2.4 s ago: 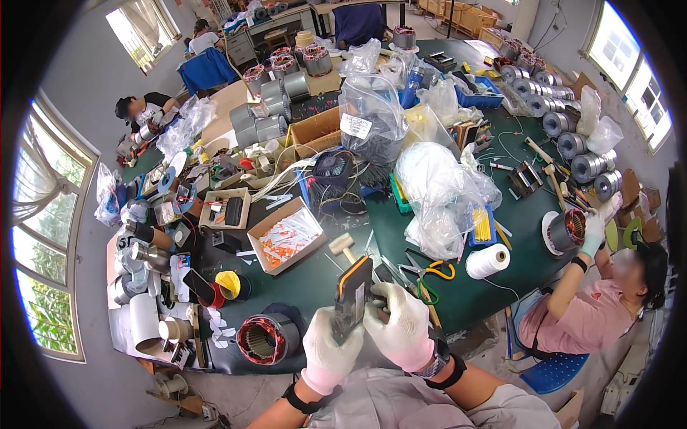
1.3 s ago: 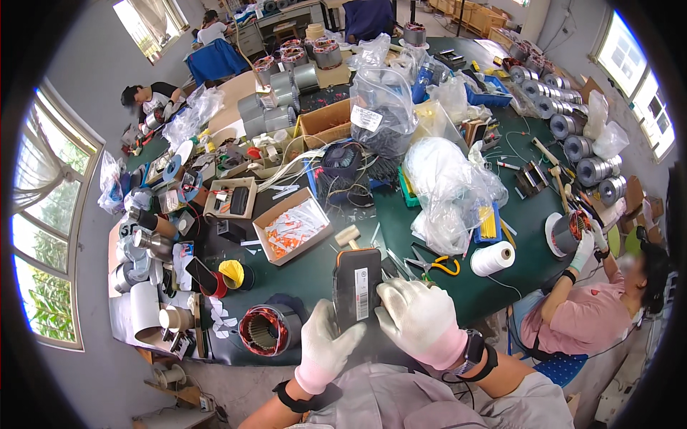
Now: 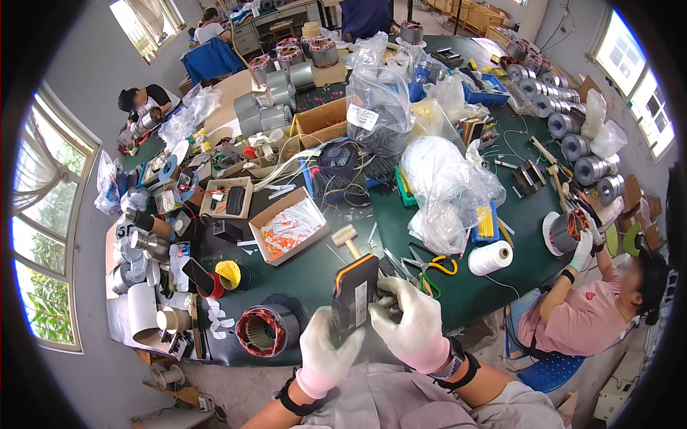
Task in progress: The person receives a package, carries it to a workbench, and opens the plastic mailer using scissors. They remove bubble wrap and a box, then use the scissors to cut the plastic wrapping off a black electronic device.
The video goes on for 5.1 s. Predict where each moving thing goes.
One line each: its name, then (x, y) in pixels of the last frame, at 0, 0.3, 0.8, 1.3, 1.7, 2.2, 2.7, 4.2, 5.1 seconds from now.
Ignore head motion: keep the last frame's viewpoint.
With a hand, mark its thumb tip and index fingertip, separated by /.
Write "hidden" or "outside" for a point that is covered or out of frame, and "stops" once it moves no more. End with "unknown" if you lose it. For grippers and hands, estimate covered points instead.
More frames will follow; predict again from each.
black electronic device with orange trim: (355, 295) (357, 297) (360, 296) (342, 285) (354, 291) (359, 309) (369, 310) (340, 334) (348, 332)
scissors with yellow and green handles: (424, 268) (424, 268) (424, 268) (424, 268) (424, 268) (424, 268) (424, 268) (424, 268) (432, 315)
clear plastic wrapping: (355, 295) (357, 297) (360, 296) (342, 285) (354, 291) (358, 306) (369, 310) (340, 334) (348, 329)
left hand: (358, 331)/(346, 318) (359, 333)/(347, 318) (360, 332)/(348, 316) (349, 324)/(340, 296) (351, 320)/(334, 292) (340, 323)/(320, 286) (343, 324)/(336, 307) (332, 347)/(327, 328) (328, 348)/(332, 321)
right hand: (377, 305)/(382, 285) (375, 304)/(382, 287) (373, 303)/(379, 284) (367, 327)/(375, 294) (379, 325)/(382, 298) (401, 330)/(393, 311) (403, 318)/(404, 281) (420, 296)/(422, 274) (454, 324)/(440, 302)

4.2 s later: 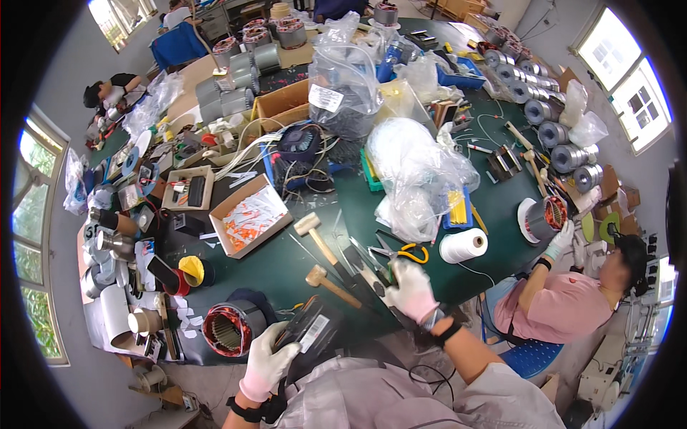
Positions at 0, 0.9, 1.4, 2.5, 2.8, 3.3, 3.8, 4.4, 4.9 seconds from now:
black electronic device with orange trim: (308, 332) (313, 335) (315, 352) (325, 345) (320, 339) (321, 343) (324, 344) (329, 296) (314, 281)
scissors with yellow and green handles: (394, 255) (408, 317) (400, 328) (386, 340) (404, 332) (400, 332) (394, 336) (366, 367) (347, 364)
clear plastic wrapping: (308, 332) (313, 332) (315, 350) (325, 343) (320, 336) (321, 341) (324, 342) (329, 296) (314, 281)
left hand: (300, 347)/(294, 326) (292, 353)/(296, 323) (294, 357)/(299, 331) (306, 355)/(311, 331) (300, 355)/(305, 325) (304, 360)/(304, 327) (306, 361)/(309, 331) (318, 331)/(299, 308) (305, 319)/(280, 300)
right hand: (394, 287)/(395, 264) (430, 325)/(413, 303) (433, 321)/(403, 310) (412, 339)/(388, 328) (424, 339)/(405, 320) (423, 334)/(404, 319) (414, 339)/(397, 322) (363, 392)/(358, 353) (348, 383)/(330, 361)

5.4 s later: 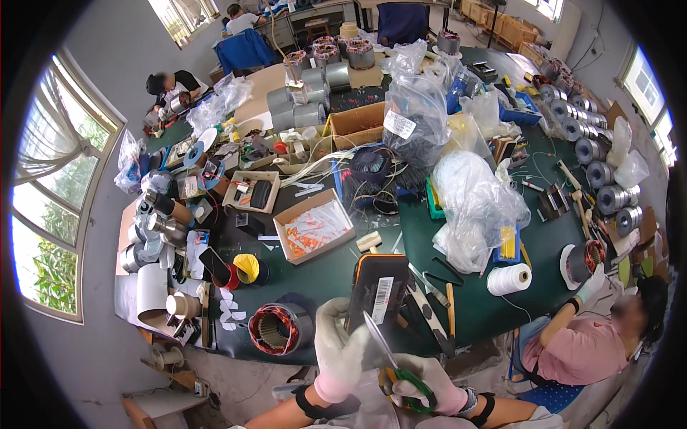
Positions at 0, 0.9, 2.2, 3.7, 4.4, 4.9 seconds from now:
black electronic device with orange trim: (378, 292) (377, 295) (412, 310) (401, 331) (405, 338) (397, 330)
scissors with yellow and green handles: (395, 367) (393, 370) (458, 308) stops
clear plastic wrapping: (378, 292) (377, 295) (407, 312) (397, 332) (400, 338) (396, 332)
left hand: (365, 330)/(349, 304) (364, 329)/(342, 306) (382, 330)/(382, 324) (371, 339)/(373, 338) (379, 346)/(372, 351) (376, 345)/(375, 346)
right hand: (393, 384)/(377, 365) (391, 388)/(373, 367) (405, 335)/(412, 320) (410, 334)/(404, 327) (414, 340)/(406, 328) (404, 332)/(400, 308)

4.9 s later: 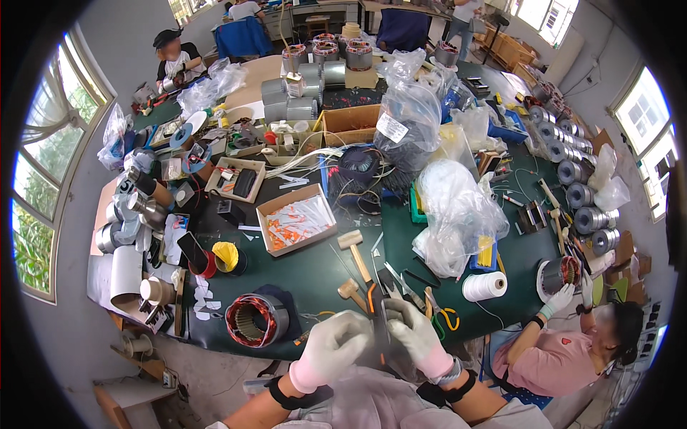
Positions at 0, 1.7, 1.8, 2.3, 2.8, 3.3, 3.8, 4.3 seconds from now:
black electronic device with orange trim: (381, 325) (398, 307) (394, 310) (392, 316) (389, 322) stops
clear plastic wrapping: (380, 327) (392, 319) (388, 318) (389, 322) (387, 328) stops
left hand: (361, 339)/(360, 339) (360, 344)/(353, 307) (390, 340)/(380, 312) (379, 328)/(376, 320) (378, 334)/(374, 325) (372, 334)/(369, 329) stops
right hand: (388, 328)/(383, 304) (387, 344)/(402, 295) (383, 345)/(402, 293) (380, 346)/(398, 299) (377, 356)/(382, 305) (370, 356)/(388, 305) (374, 362)/(381, 310) (376, 358)/(387, 308)

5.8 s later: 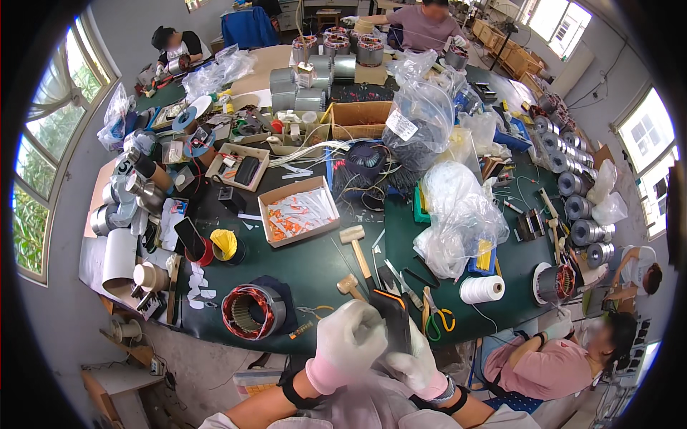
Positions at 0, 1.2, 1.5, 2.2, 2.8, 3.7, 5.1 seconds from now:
black electronic device with orange trim: (392, 322) (411, 311) (409, 318) (410, 327) (406, 326) (419, 334) (410, 320)
clear plastic wrapping: (389, 329) (396, 326) (392, 331) (390, 336) (387, 339) (380, 347) (394, 334)
left hand: (374, 326)/(374, 324) (398, 339)/(387, 317) (383, 330)/(381, 328) (374, 340)/(379, 318) (375, 328)/(374, 324) (366, 319)/(364, 321) (385, 319)/(382, 315)
right hand: (383, 358)/(381, 312) (394, 346)/(410, 291) (399, 357)/(392, 314) (404, 354)/(395, 315) (394, 361)/(396, 314) (443, 359)/(392, 333) (407, 351)/(400, 323)

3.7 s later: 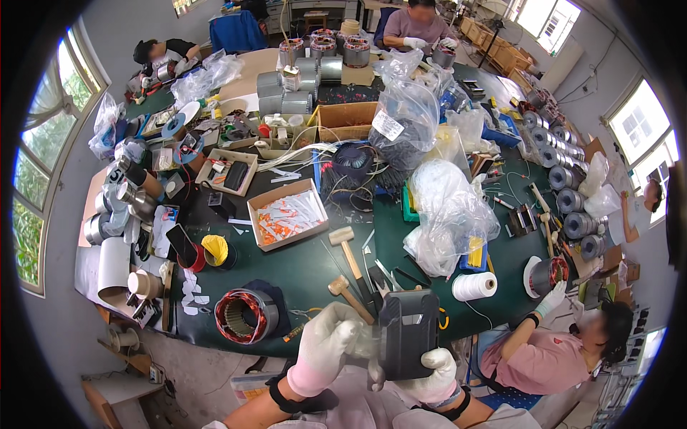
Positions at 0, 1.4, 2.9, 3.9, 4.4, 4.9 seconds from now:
black electronic device with orange trim: (408, 334) (400, 319) (408, 321) (393, 319) (396, 318) (406, 323)
clear plastic wrapping: (369, 347) (383, 334) (388, 336) (383, 343) (382, 349) (370, 340)
left hand: (354, 320)/(353, 322) (374, 320)/(371, 315) (388, 323)/(384, 321) (377, 333)/(384, 335) (384, 342)/(388, 337) (370, 330)/(373, 334)
right hand: (433, 359)/(381, 333) (397, 351)/(390, 323) (419, 329)/(406, 309) (395, 348)/(387, 300) (393, 346)/(386, 297) (416, 332)/(392, 300)

